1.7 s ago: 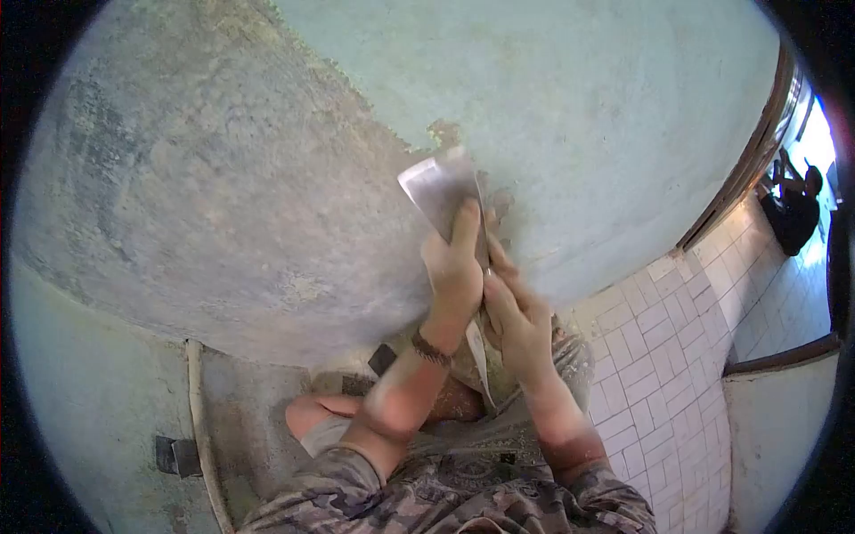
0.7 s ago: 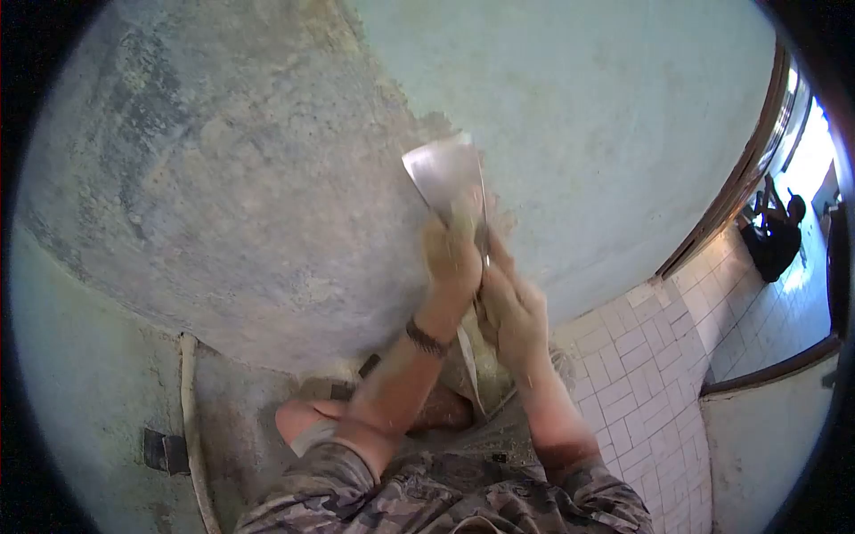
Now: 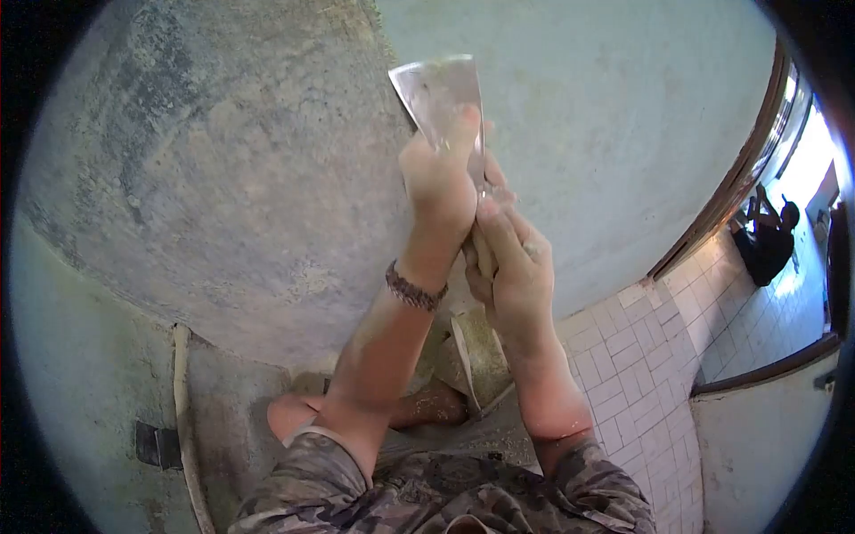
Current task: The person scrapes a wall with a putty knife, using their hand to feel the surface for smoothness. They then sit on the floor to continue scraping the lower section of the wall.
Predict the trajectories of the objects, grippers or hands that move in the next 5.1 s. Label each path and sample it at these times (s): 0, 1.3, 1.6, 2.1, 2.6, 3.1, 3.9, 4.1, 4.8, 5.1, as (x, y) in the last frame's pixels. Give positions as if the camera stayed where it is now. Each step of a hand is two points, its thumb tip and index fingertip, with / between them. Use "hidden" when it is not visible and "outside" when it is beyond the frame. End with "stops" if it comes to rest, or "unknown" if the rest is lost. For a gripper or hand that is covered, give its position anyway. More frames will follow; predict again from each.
metal putty knife: (444, 109) (461, 101) (467, 115) (461, 48) (470, 58) (472, 74) (459, 24) outside outside outside
left hand: (469, 119)/(488, 144) (490, 105)/(505, 129) (489, 120)/(505, 141) (496, 66)/(510, 95) (506, 63)/(528, 91) (506, 74)/(522, 96) (498, 25)/(519, 50) outside outside outside
right hand: (487, 221)/(474, 196) (510, 207)/(483, 215) (508, 215)/(480, 210) (524, 161)/(489, 177) (535, 166)/(507, 154) (525, 174)/(490, 187) (525, 131)/(491, 142) (524, 22)/(484, 31) (518, 25)/(474, 34) (514, 55)/(471, 85)

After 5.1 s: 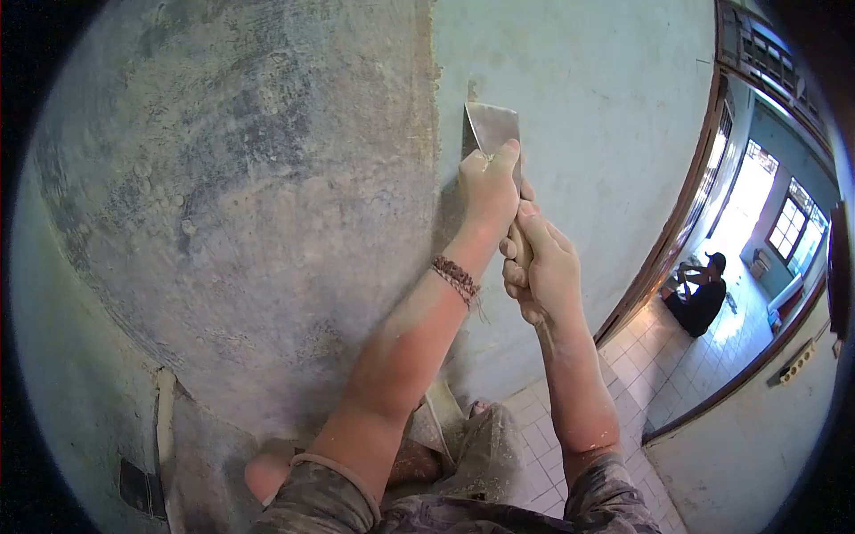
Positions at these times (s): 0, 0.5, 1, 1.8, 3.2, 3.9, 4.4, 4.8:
metal putty knife: (494, 133) (501, 97) (497, 45) (473, 256) (480, 170) (471, 193) (472, 123) (475, 114)
left hand: (516, 134)/(519, 149) (522, 103)/(528, 118) (519, 58)/(527, 79) (488, 266)/(489, 286) (497, 182)/(501, 194) (479, 190)/(491, 211) (490, 132)/(495, 141) (490, 127)/(492, 139)
right hand: (531, 206)/(504, 217) (538, 170)/(515, 159) (535, 114)/(506, 118) (497, 319)/(477, 326) (513, 244)/(500, 220) (499, 268)/(489, 245) (508, 200)/(495, 180) (511, 195)/(494, 173)

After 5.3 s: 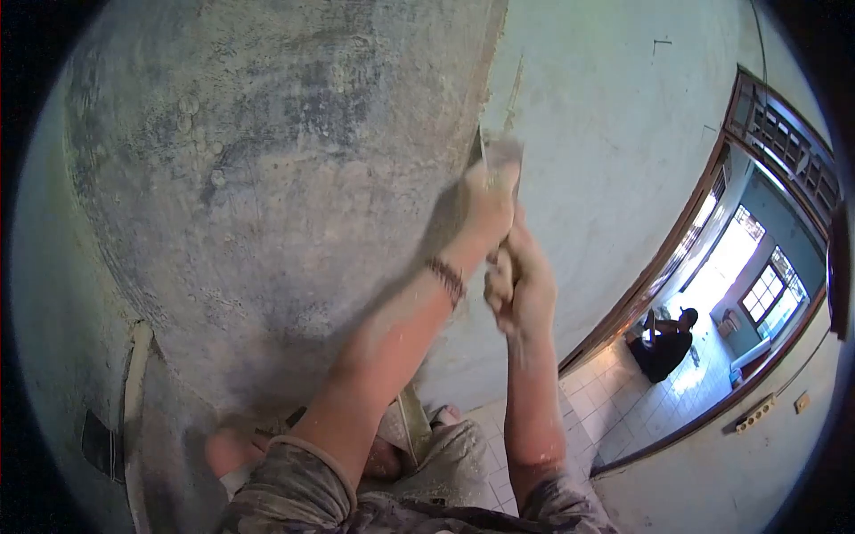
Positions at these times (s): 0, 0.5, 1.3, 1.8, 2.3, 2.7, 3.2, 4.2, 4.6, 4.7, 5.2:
metal putty knife: (502, 155) (506, 140) (505, 179) (525, 115) (534, 93) (529, 72) (524, 80) (529, 93) (531, 90) (550, 35) (548, 37)
left hand: (518, 170)/(517, 181) (516, 154)/(513, 172) (517, 190)/(511, 199) (538, 128)/(532, 148) (551, 106)/(539, 124) (542, 86)/(535, 99) (541, 92)/(531, 107) (543, 104)/(536, 106) (542, 91)/(536, 97) (557, 61)/(548, 64) (559, 54)/(550, 65)
right hand: (517, 233)/(508, 210) (519, 225)/(509, 204) (518, 249)/(501, 233) (552, 189)/(533, 171) (566, 164)/(543, 146) (559, 149)/(533, 133) (557, 151)/(530, 142) (563, 161)/(537, 152) (567, 149)/(544, 143) (583, 92)/(568, 98) (586, 95)/(578, 100)

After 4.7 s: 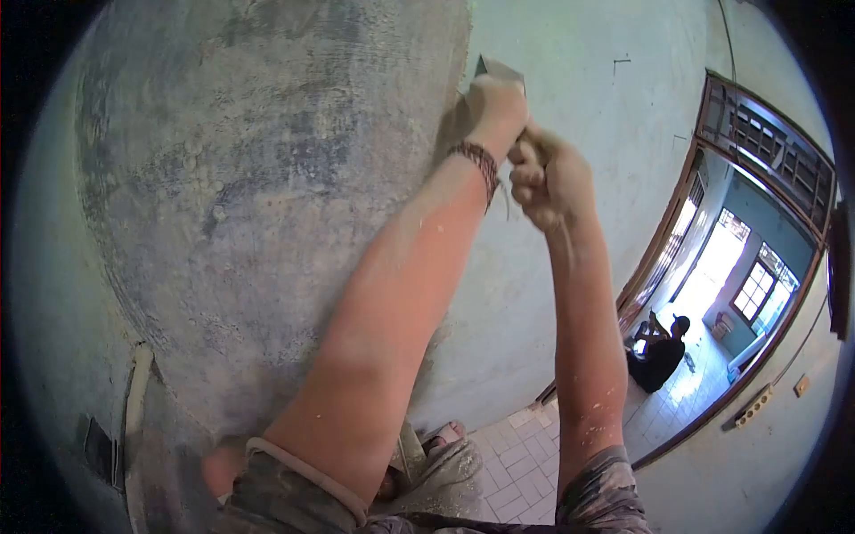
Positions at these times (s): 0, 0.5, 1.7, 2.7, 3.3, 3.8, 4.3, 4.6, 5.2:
metal putty knife: (505, 73) (502, 76) (509, 42) (407, 403) (463, 418) (466, 385) (449, 418) (475, 423) (337, 415)
left hand: (515, 95)/(508, 99) (516, 88)/(509, 99) (517, 49)/(513, 56) (412, 382)/(417, 387) (354, 379)/(357, 385) (310, 323)/(314, 332) (355, 515)/(353, 508) (389, 487)/(390, 483) (389, 480)/(387, 479)
right hand: (532, 125)/(518, 131) (533, 127)/(525, 133) (536, 87)/(540, 96) (428, 414)/(419, 426) (466, 445)/(462, 449) (468, 429)/(465, 418) (466, 437)/(468, 428) (482, 430)/(484, 419) (351, 417)/(362, 415)

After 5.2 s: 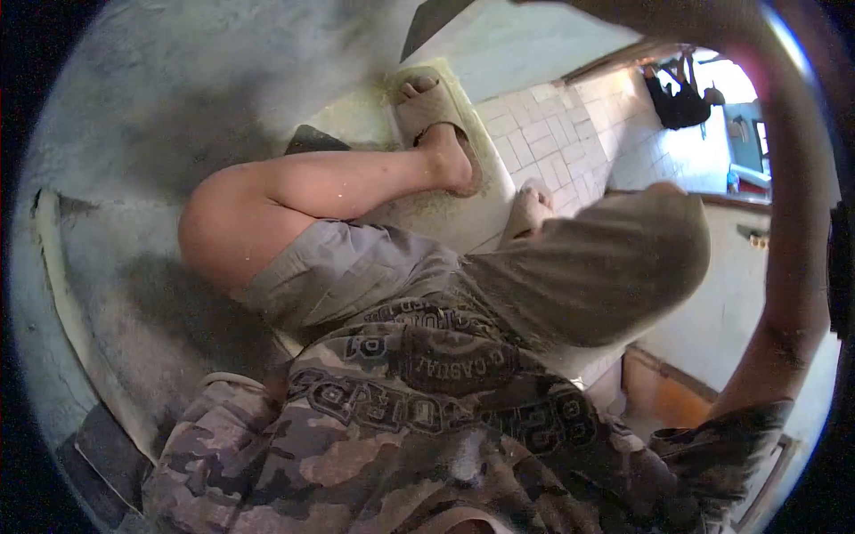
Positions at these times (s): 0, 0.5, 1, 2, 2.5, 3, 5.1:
left hand: (451, 174)/(445, 173) (459, 242)/(452, 237) (323, 303)/(315, 307) unknown
right hand: (522, 15)/(543, 16) (540, 58)/(531, 46) (497, 79)/(474, 66) unknown

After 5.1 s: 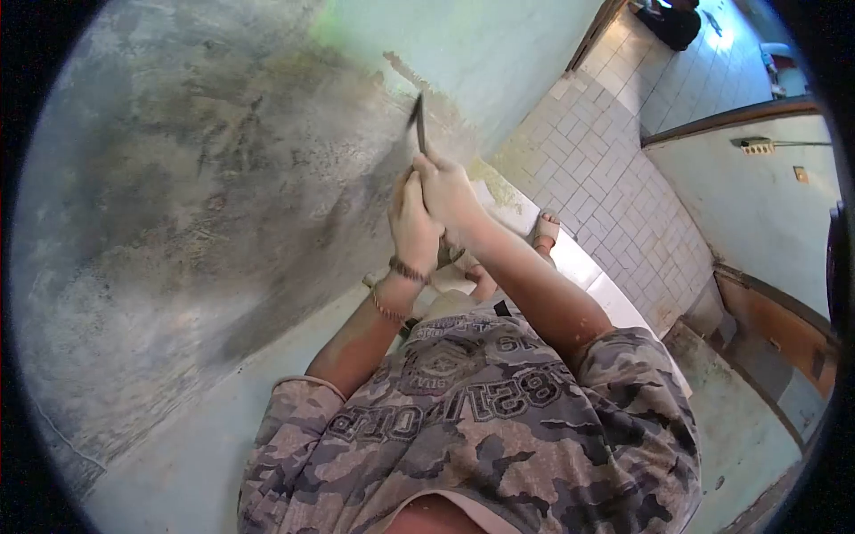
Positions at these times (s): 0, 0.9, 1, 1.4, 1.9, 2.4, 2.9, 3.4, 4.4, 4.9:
metal putty knife: (421, 132) (411, 122) (416, 118) (440, 106) (440, 108) (429, 109) (419, 92) (428, 97) (412, 79) (424, 100)
left hand: (429, 176)/(425, 164) (416, 174)/(412, 155) (418, 175)/(414, 156) (452, 153)/(461, 146) (447, 106)/(460, 113) (436, 110)/(444, 113) (431, 101)/(436, 107) (432, 100)/(443, 107) (426, 88)/(435, 92) (426, 103)/(437, 108)
right hand: (418, 155)/(415, 150) (407, 156)/(422, 126) (409, 156)/(425, 127) (448, 145)/(462, 116) (460, 119)/(458, 119) (449, 122)/(447, 122) (442, 106)/(440, 104) (446, 108)/(446, 106) (442, 90)/(438, 86) (443, 111)/(444, 111)

